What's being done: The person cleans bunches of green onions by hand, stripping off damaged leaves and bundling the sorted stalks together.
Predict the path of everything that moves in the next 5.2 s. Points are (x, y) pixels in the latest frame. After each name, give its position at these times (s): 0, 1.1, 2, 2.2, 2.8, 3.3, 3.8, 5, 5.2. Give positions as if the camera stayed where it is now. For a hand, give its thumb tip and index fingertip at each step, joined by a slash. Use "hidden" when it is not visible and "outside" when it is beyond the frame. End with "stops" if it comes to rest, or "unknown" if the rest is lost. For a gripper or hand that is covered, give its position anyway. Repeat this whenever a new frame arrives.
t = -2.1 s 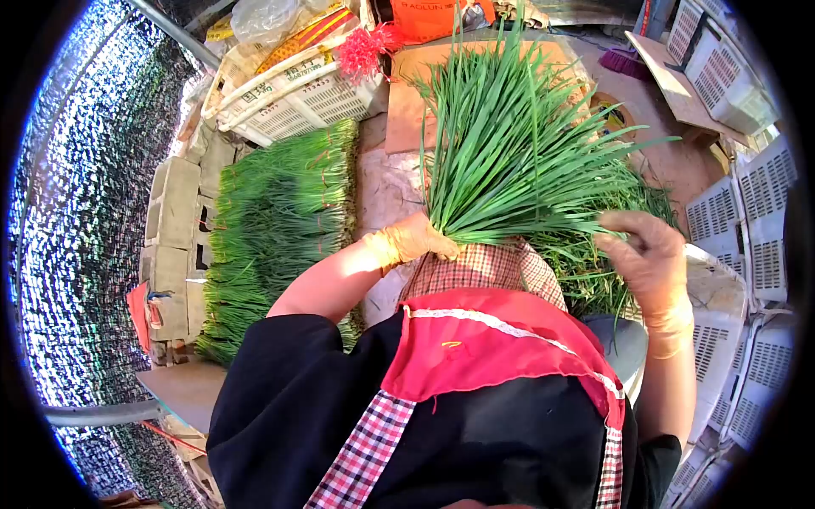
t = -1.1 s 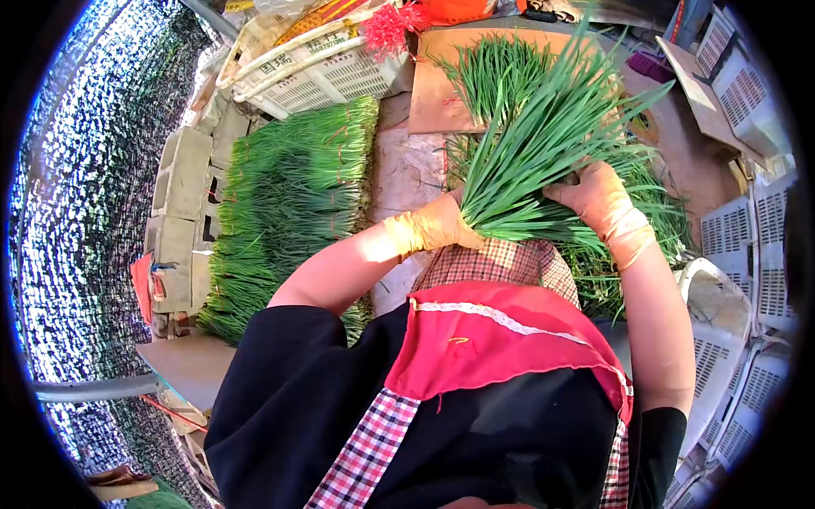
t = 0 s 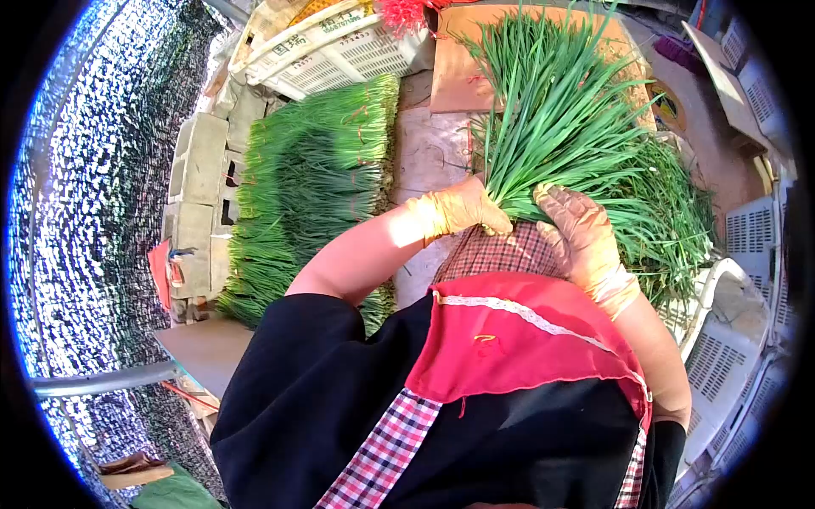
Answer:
bunch of green onions: (550, 137) (570, 133) (570, 143) (557, 135) (573, 137) (600, 169) (614, 201) (596, 186) (593, 187)
left hand: (509, 231)/(516, 217) (517, 235)/(540, 187) (514, 237)/(541, 196) (507, 236)/(531, 197) (515, 234)/(539, 196) (512, 223)/(495, 181) (532, 236)/(516, 182) (521, 224)/(503, 187) (521, 222)/(501, 188)
right hand: (547, 229)/(540, 193) (546, 192)/(547, 188) (564, 194)/(569, 184) (551, 202)/(556, 178) (540, 202)/(552, 200) (712, 270)/(712, 256) (749, 187)/(751, 161) (608, 236)/(614, 217) (613, 221)/(622, 205)

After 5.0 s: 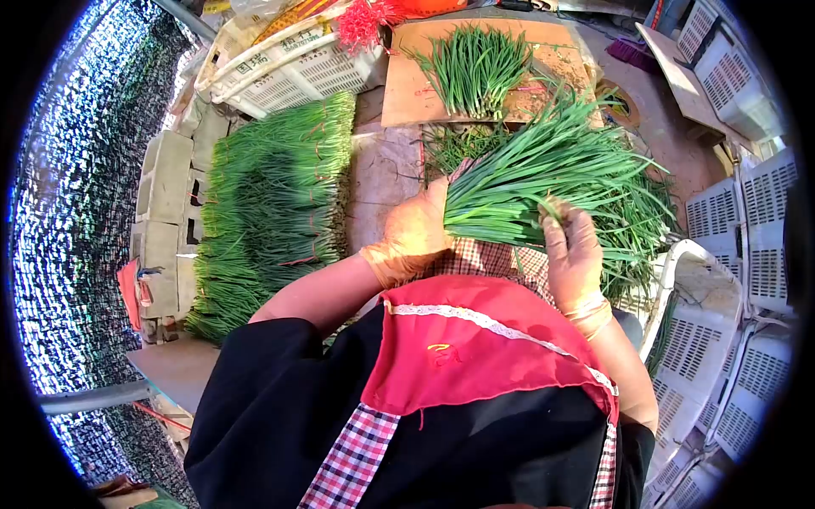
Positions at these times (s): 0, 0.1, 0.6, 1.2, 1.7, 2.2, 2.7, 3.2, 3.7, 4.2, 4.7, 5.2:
bunch of green onions: (532, 178) (531, 179) (525, 176) (474, 124) (552, 119) (511, 94) (514, 92) (416, 38) (476, 60) stops
left hand: (464, 220)/(445, 187) (463, 219)/(443, 188) (451, 224)/(438, 169) (439, 222)/(455, 208) (537, 258)/(540, 247) (564, 193)/(570, 153) (538, 144)/(554, 127) (429, 45)/(434, 41) (478, 67)/(447, 66) (487, 73)/(458, 51) unknown
right hand: (546, 222)/(552, 204) (551, 208)/(561, 193) (554, 199)/(556, 190) (617, 226)/(620, 228) (512, 208)/(533, 164) (521, 230)/(577, 153) (522, 215)/(574, 132) (434, 83)/(455, 59) (488, 79)/(499, 66) (495, 96)/(494, 75) (551, 125)/(557, 107) (545, 80)/(547, 74)

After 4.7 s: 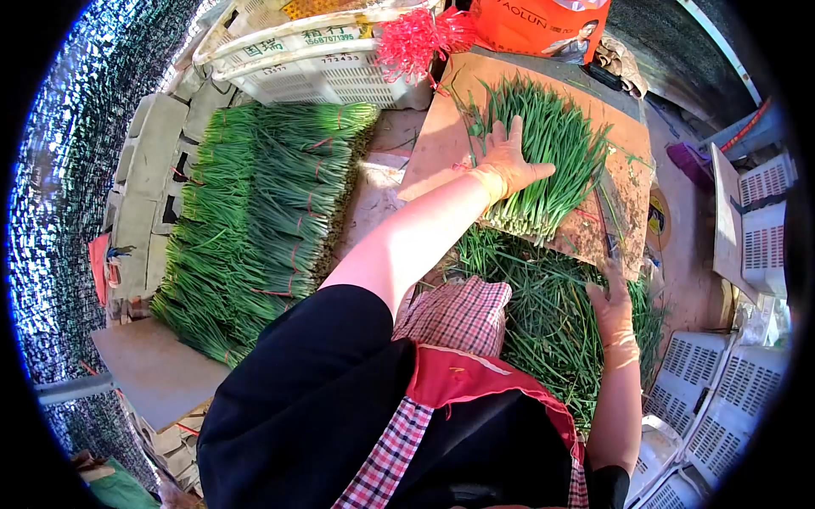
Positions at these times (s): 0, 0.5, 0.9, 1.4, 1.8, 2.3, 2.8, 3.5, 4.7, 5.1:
bunch of green onions: (538, 150) (539, 157) (530, 151) (531, 149) (547, 158) (564, 165) stops
right hand: (590, 286)/(606, 262) (614, 247)/(618, 232) (536, 109)/(551, 93) (547, 111)/(549, 110) (593, 314)/(598, 310) outside (483, 484)/(485, 483) (569, 458)/(573, 455) (586, 400)/(598, 395) (594, 398)/(614, 396)

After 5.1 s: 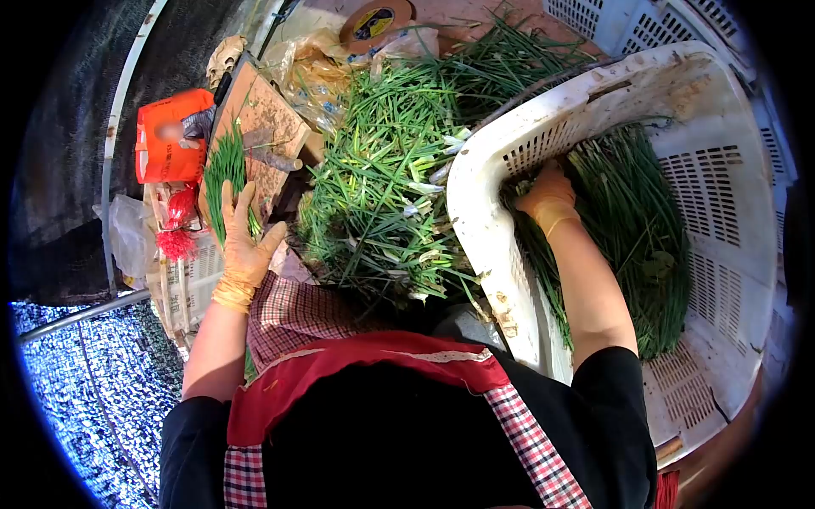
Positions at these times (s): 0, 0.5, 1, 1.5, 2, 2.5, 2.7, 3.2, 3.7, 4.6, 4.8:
bunch of green onions: hidden hidden hidden (579, 255) (601, 277) (588, 284) (583, 282) (608, 303) (626, 362) (222, 379) (215, 356)
left hand: (280, 226)/(251, 185) (266, 220)/(243, 176) (290, 215)/(264, 167) (313, 192)/(289, 133) (619, 155)/(597, 185) (630, 193)/(601, 202) (639, 213)/(607, 209) (667, 169)/(628, 169) (610, 215)/(587, 183) (196, 385)/(229, 355) (198, 363)/(225, 341)
right hand: (518, 196)/(554, 155) (546, 191)/(560, 175) (517, 211)/(528, 169) (568, 212)/(574, 190) (595, 234)/(601, 212) (564, 245)/(591, 197) (568, 230)/(593, 193) (624, 245)/(632, 216) (690, 306)/(706, 284) (135, 326)/(145, 284) (141, 317)/(174, 287)

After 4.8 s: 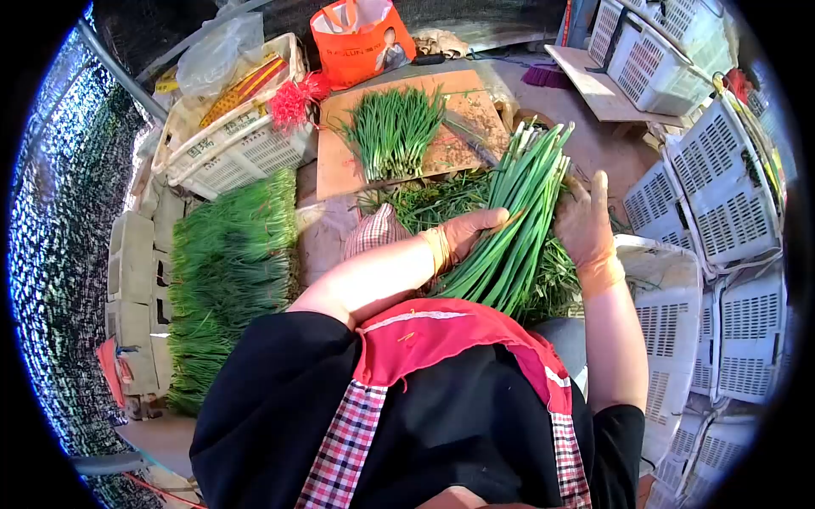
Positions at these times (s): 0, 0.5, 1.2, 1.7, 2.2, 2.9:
bunch of green onions: (516, 223) (520, 233) (513, 228) (505, 222) (492, 216) (517, 202)
left hand: (503, 213)/(535, 221) (517, 220)/(544, 231) (499, 205)/(533, 218) (498, 203)/(526, 215) (485, 189)/(520, 205) (551, 153)/(551, 130)
right hand: (600, 170)/(548, 164) (573, 148)/(561, 133) (572, 144)/(558, 134) (532, 144)/(533, 137) (682, 105)/(686, 86) (523, 188)/(516, 170)

